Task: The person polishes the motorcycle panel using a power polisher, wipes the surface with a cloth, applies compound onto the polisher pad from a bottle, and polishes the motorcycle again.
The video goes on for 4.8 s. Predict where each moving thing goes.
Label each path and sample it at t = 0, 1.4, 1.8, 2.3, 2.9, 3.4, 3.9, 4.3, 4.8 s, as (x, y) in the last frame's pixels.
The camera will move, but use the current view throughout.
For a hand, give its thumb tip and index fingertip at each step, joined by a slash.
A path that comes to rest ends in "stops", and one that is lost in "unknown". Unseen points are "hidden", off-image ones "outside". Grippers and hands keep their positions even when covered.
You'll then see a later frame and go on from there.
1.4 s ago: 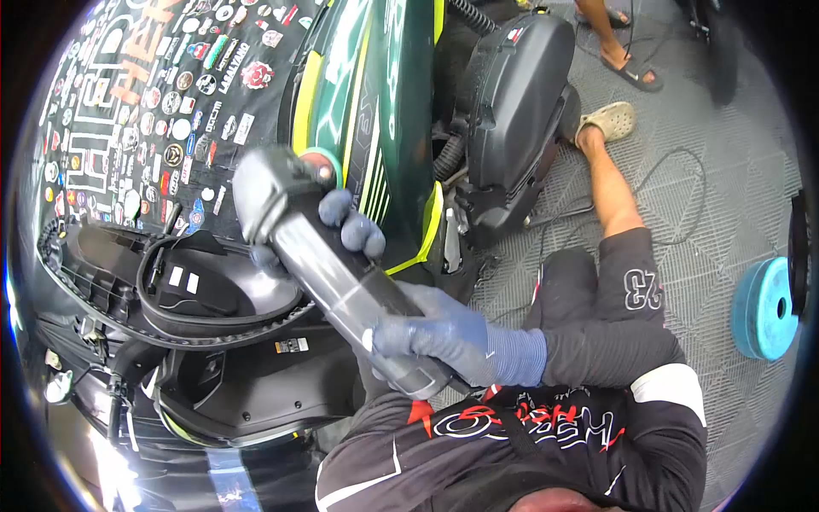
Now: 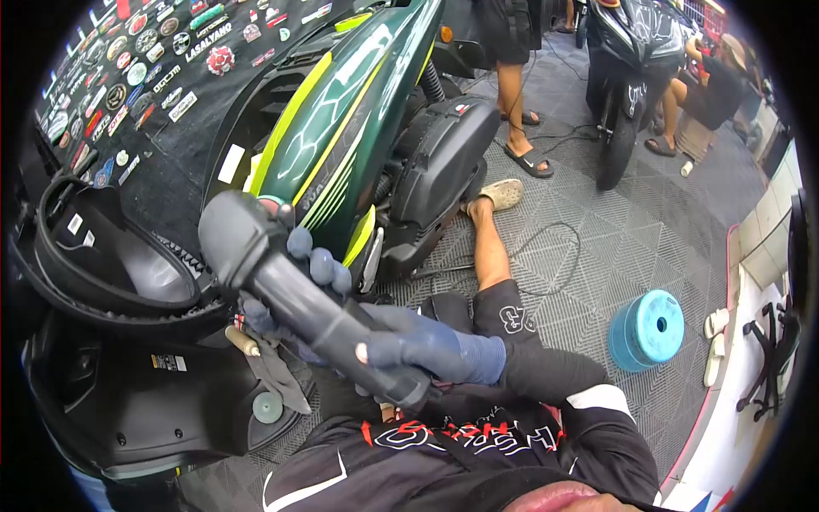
black power polisher: (297, 301) (275, 332) (284, 348) (412, 342) (567, 283) (542, 202) (649, 89) outside outside
green polishing pad: (273, 204) (234, 226) (221, 248) (294, 264) (515, 210) (495, 166) (549, 46) outside outside
left hand: (247, 312)/(289, 215) (260, 385)/(268, 259) (275, 388)/(280, 262) (397, 456)/(429, 321) (563, 301)/(566, 254) (536, 194)/(539, 194) (638, 73)/(622, 79) outside outside
right hand: (363, 344)/(339, 341) (399, 116)/(374, 98) (405, 159)/(383, 134) (475, 345)/(449, 339) (599, 274)/(541, 267) (566, 195)/(516, 199) (661, 92)/(613, 70) outside outside

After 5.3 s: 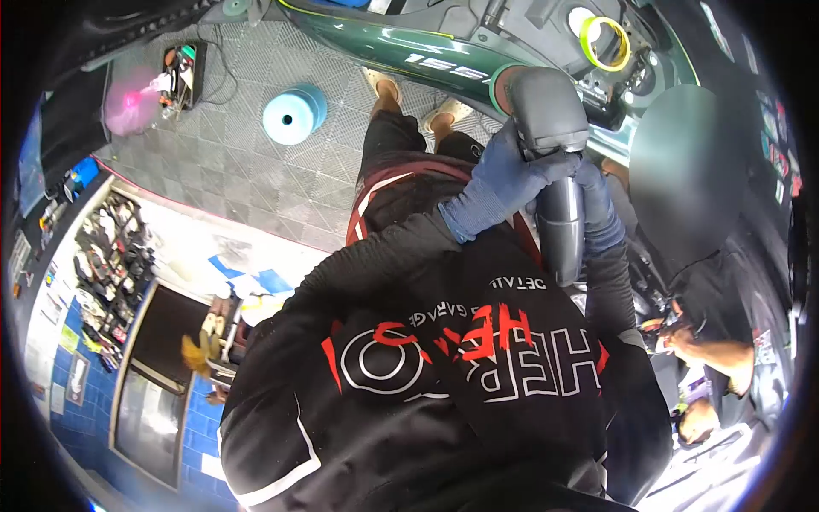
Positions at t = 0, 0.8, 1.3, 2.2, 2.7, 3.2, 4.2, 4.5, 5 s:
black power polisher: (554, 160) (319, 67) (384, 80) (332, 82) (383, 106) (419, 133) (511, 163) (439, 146) (475, 163)
green polishing pad: (499, 88) hidden hidden (285, 13) (334, 39) (397, 64) (493, 92) (411, 80) (476, 90)
left hand: (567, 163)/(554, 131) (301, 44)/(318, 40) (375, 64)/(379, 60) (330, 68)/(348, 62) (361, 95)/(387, 85) (349, 106)/(384, 82) (487, 154)/(491, 142) (402, 122)/(424, 119) (446, 150)/(471, 132)
right hand: (574, 156)/(531, 158) (304, 41)/(311, 64) (380, 54)/(374, 70) (310, 46)/(323, 59) (352, 95)/(361, 86) (390, 124)/(392, 100) (516, 174)/(494, 152) (431, 141)/(426, 134) (474, 164)/(458, 128)

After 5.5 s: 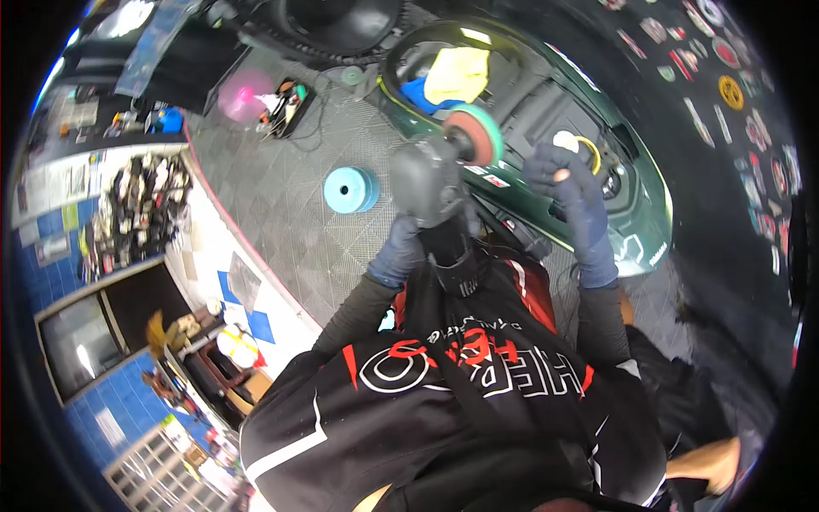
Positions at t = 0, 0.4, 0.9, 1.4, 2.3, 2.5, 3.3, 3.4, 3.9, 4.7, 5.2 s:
black power polisher: (438, 205) (510, 210) (473, 205) (338, 180) (312, 209) (272, 174) (325, 369) (350, 416) (253, 381) (225, 329) (202, 331)
green polishing pad: (480, 132) (571, 160) (531, 135) (535, 116) hidden hidden hidden (549, 121) stops
orange polishing pad with gray-green face: (351, 77) (351, 77) (351, 77) (351, 77) (343, 79) (322, 96) (387, 442) (386, 472) (227, 383) (239, 266) (155, 307)
left hand: (415, 206)/(462, 179) (493, 226)/(508, 223) (462, 221)/(486, 203) (299, 190)/(362, 166) (293, 224)/(313, 203) (255, 181)/(284, 165) (294, 374)/(362, 365) (324, 407)/(376, 401) (194, 374)/(319, 434) (249, 271)/(267, 288) (149, 306)/(202, 318)
right hand: (544, 173)/(529, 157) (607, 172)/(548, 128) (546, 128)/(507, 114) (516, 116)/(536, 88) (342, 88)/(348, 69) (321, 92)/(330, 89) (302, 393)/(373, 371) (292, 400)/(356, 407) (219, 375)/(280, 371) (198, 313)/(240, 326) (182, 343)/(219, 319)

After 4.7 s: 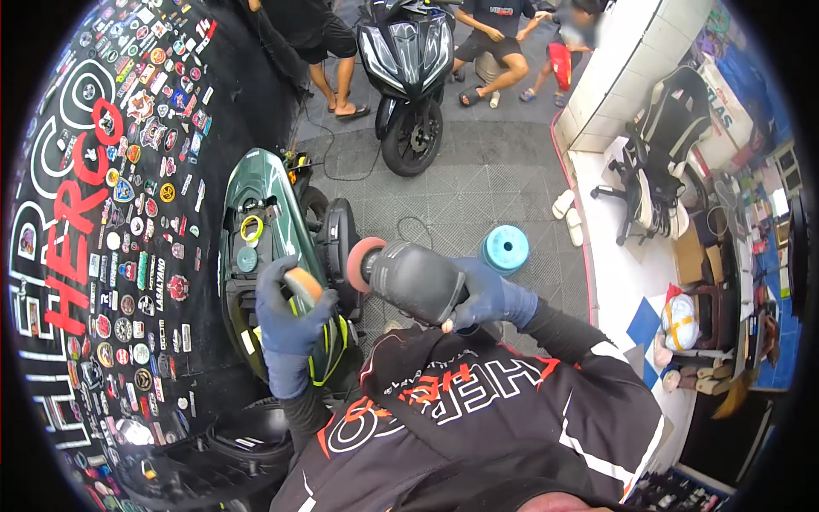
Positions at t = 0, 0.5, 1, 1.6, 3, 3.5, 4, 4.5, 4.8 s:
black power polisher: (429, 287) (491, 317) (439, 339) (353, 409) (379, 464) (391, 471) (392, 470) (400, 437) (427, 422)
orange polishing pad with gray-green face: (303, 287) (433, 359) (314, 463) (259, 485) (333, 491) (357, 474) (362, 476) (348, 444) (386, 427)
cream compound squeeze bottle: hidden hidden hidden hidden hidden hidden hidden (366, 385) (378, 339)
left hand: (331, 292)/(294, 257) (427, 371)/(399, 303) (353, 440)/(325, 381) (306, 471)/(281, 418) (384, 486)/(365, 482) (395, 460)/(394, 455) (400, 458)/(396, 451) (423, 449)/(393, 420) (454, 431)/(422, 393)
right hand: (445, 327)/(417, 279) (541, 331)/(468, 314) (457, 368)/(416, 328) (373, 430)/(339, 387) (357, 442)/(363, 463) (349, 420)/(351, 417) (308, 404)/(309, 401) (387, 374)/(384, 380) (402, 341)/(387, 325)

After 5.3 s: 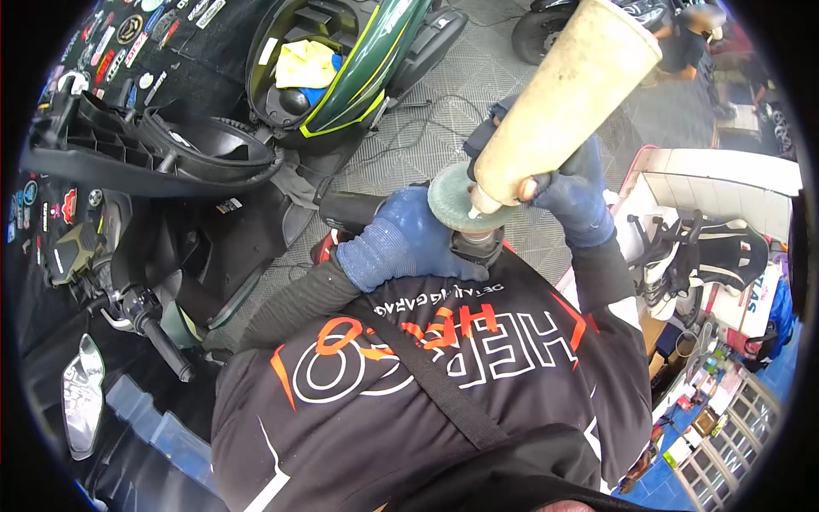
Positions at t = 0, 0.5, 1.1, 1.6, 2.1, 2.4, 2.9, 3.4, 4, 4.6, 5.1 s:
black power polisher: (429, 230) (418, 226) (419, 218) (410, 223) (371, 259) (334, 295) (344, 304) (415, 188) (536, 78) (453, 41) (470, 43)
orange polishing pad with gray-green face: (468, 198) (466, 194) (466, 188) (455, 189) (359, 220) (310, 289) (324, 295) (352, 153) (494, 31) (402, 11) (433, 6)
cream compound squeeze bottle: (563, 102) (510, 55) (505, 65) (513, 52) (350, 109) (308, 208) (292, 181) (300, 167) (300, 167) (300, 167) hidden
left hand: (477, 270)/(476, 204) (473, 268)/(466, 201) (472, 261)/(467, 190) (466, 262)/(454, 195) (407, 279)/(378, 217) (353, 303)/(330, 269) (360, 310)/(346, 287) (419, 168)/(411, 161) (395, 255)/(383, 251) (326, 227)/(316, 223) (474, 42)/(465, 38)
right hand: (514, 184)/(498, 133) (493, 112)/(479, 80) (474, 145)/(464, 93) (495, 108)/(479, 75) (393, 116)/(396, 126) (329, 214)/(339, 214) (304, 196)/(314, 194) (436, 204)/(415, 203) (537, 96)/(525, 91) (455, 54)/(454, 54) (469, 48)/(458, 55)

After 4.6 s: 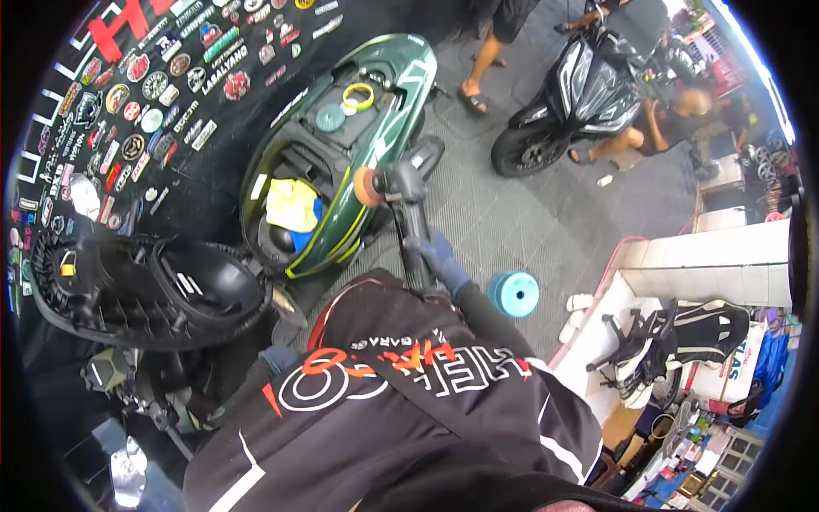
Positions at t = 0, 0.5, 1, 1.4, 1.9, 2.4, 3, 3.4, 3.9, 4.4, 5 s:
black power polisher: (409, 218) (424, 221) (455, 172) (471, 118) (452, 77) (452, 76) (458, 57) (450, 76) (446, 87) (449, 68) (452, 60)
orange polishing pad with gray-green face: (365, 187) (395, 176) (421, 133) (427, 95) (415, 74) (417, 76) (424, 59) (414, 79) (411, 89) (416, 69) (418, 63)
left hand: (306, 364)/(299, 357) (426, 222)/(423, 209) (452, 167)/(457, 164) (459, 108)/(468, 115) (451, 67)/(456, 73) (456, 70)/(460, 73) (457, 51)/(463, 54) (457, 70)/(458, 71) (454, 80)/(455, 81) (450, 61)/(458, 67) (450, 50)/(458, 57)
right hand: (407, 238)/(412, 226) (419, 234)/(413, 231) (449, 191)/(448, 188) (469, 140)/(470, 136) (458, 95)/(465, 86) (465, 90)/(465, 73) (467, 72)/(470, 62) (465, 83)/(462, 70) (463, 97)/(457, 77) (454, 87)/(462, 76) (457, 75)/(467, 69)

